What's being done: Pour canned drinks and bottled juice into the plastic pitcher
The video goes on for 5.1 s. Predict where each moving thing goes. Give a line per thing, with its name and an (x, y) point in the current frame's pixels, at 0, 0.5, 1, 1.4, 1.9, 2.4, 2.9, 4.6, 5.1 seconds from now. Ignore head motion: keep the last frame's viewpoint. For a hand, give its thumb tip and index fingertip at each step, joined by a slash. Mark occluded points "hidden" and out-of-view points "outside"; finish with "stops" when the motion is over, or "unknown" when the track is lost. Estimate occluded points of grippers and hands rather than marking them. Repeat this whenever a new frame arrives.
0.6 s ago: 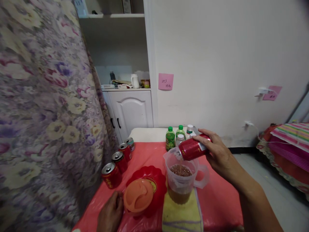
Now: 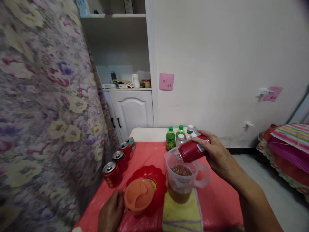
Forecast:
red drink can: (194, 149) (192, 150) (197, 148) (196, 148) (196, 148) (199, 149) (196, 152) (150, 195) (90, 198)
left hand: (122, 196)/(123, 197) (121, 196)/(123, 199) (122, 196)/(123, 198) (122, 196)/(123, 198) (122, 196)/(123, 198) (121, 197)/(122, 198) (118, 209)/(119, 210) unknown
right hand: (209, 149)/(192, 139) (208, 151)/(190, 141) (212, 148)/(194, 139) (213, 148)/(194, 139) (211, 148)/(194, 139) (213, 147)/(196, 138) (211, 151)/(194, 141) (162, 212)/(154, 181) (190, 182)/(185, 159)

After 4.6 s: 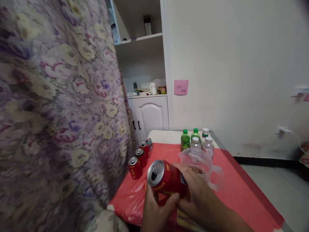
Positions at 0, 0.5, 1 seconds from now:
red drink can: (167, 180) (122, 179) (129, 182)
right hand: (176, 195)/(170, 170) (200, 172)/(195, 152) (219, 155)/(216, 140)

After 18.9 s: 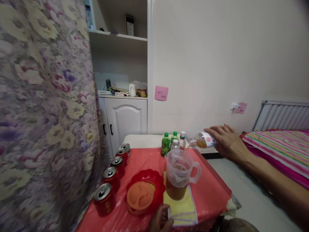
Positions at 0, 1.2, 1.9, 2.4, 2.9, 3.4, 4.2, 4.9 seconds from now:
clear juice bottle with white label: (205, 140) (201, 140) (195, 141) (189, 144) (195, 147) (198, 146) (200, 148) (202, 146)
right hand: (217, 141)/(205, 131) (212, 136)/(199, 131) (202, 139)/(188, 135) (194, 142)/(182, 139) (200, 144)/(188, 141) (203, 143)/(191, 140) (206, 144)/(194, 141) (209, 149)/(202, 138)

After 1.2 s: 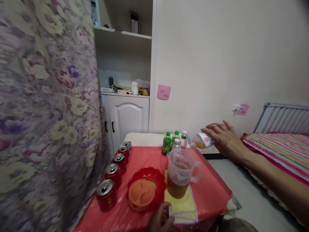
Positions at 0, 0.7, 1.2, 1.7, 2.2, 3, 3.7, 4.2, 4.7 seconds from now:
clear juice bottle with white label: (204, 140) (198, 140) (192, 143) (198, 146) (200, 146) (202, 147) (204, 145) (202, 216) hidden
white bottle cap: (170, 211) (170, 211) (170, 211) (171, 210) (170, 210) (170, 210) (170, 210) (171, 208) (181, 203)
left hand: (171, 219)/(171, 207) (172, 218)/(171, 207) (173, 218)/(171, 207) (172, 217)/(171, 206) (171, 218)/(170, 207) (172, 217)/(171, 206) (172, 216)/(170, 207) (173, 212)/(171, 204) (186, 209)/(181, 196)
right hand: (215, 136)/(202, 131) (205, 139)/(191, 134) (197, 141)/(185, 138) (202, 144)/(191, 140) (205, 143)/(194, 139) (208, 143)/(196, 140) (211, 149)/(205, 138) outside/(195, 203) unknown

